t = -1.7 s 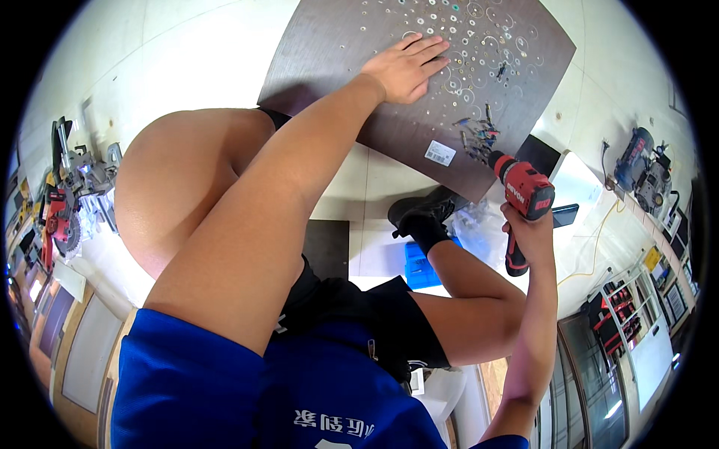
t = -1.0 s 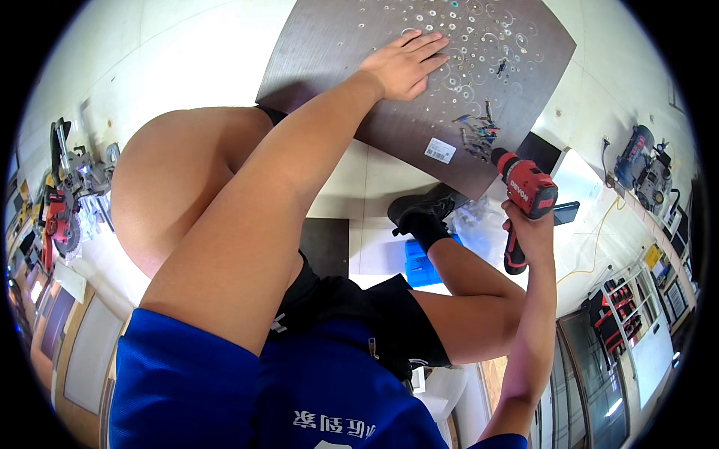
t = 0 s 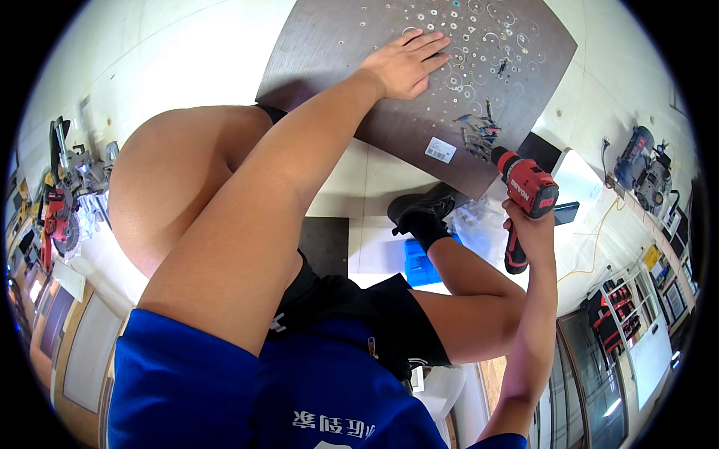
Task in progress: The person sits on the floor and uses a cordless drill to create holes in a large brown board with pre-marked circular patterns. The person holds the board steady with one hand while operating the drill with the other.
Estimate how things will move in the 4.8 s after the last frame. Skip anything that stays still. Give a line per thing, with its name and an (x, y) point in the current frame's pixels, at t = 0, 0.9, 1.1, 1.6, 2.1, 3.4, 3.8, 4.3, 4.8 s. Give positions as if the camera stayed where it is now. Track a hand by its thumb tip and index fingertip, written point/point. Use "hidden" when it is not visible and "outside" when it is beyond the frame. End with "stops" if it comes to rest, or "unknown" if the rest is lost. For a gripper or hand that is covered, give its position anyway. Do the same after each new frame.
red and black cordless drill: (527, 184) (522, 181) (521, 182) (524, 181) (522, 186) (527, 188) (526, 186) (499, 183) (535, 193)
right hand: (507, 204)/(516, 192) (505, 202)/(509, 187) (505, 203)/(511, 187) (508, 201)/(512, 190) (506, 207)/(510, 192) (512, 208)/(516, 194) (512, 207)/(514, 194) (491, 203)/(497, 189) (520, 214)/(523, 202)

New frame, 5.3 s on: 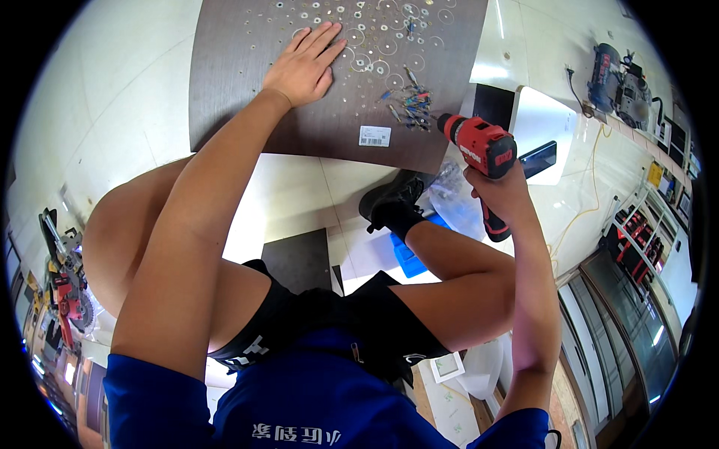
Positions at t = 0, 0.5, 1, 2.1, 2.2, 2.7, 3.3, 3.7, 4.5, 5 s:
left hand: (325, 67)/(344, 39) (331, 70)/(347, 41) (349, 124)/(374, 99) stops

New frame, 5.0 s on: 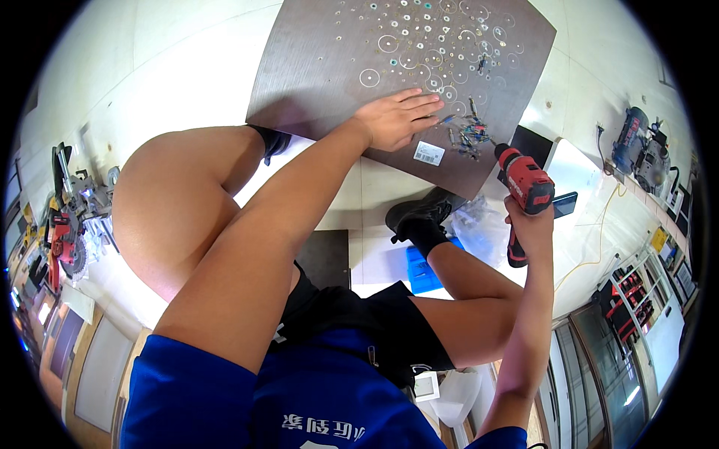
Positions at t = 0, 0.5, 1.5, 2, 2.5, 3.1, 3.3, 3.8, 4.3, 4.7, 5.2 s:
red and black cordless drill: (528, 181) (512, 186) (513, 189) (513, 189) (515, 187) (513, 188) (515, 188) (520, 187) (504, 185) (508, 182) (510, 182)
right hand: (509, 201)/(515, 190) (497, 208)/(500, 194) stops

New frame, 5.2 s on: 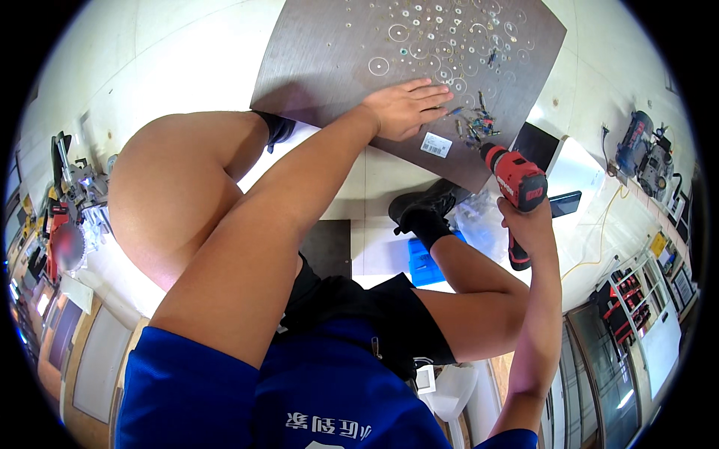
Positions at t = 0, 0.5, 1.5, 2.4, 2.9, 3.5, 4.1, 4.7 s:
red and black cordless drill: (518, 177) (514, 190) (526, 185) (529, 179) (535, 187) stops
right hand: (504, 201)/(507, 187) (496, 210)/(500, 195) (506, 204)/(512, 193) (511, 202)/(517, 188) (515, 206)/(523, 192) stops

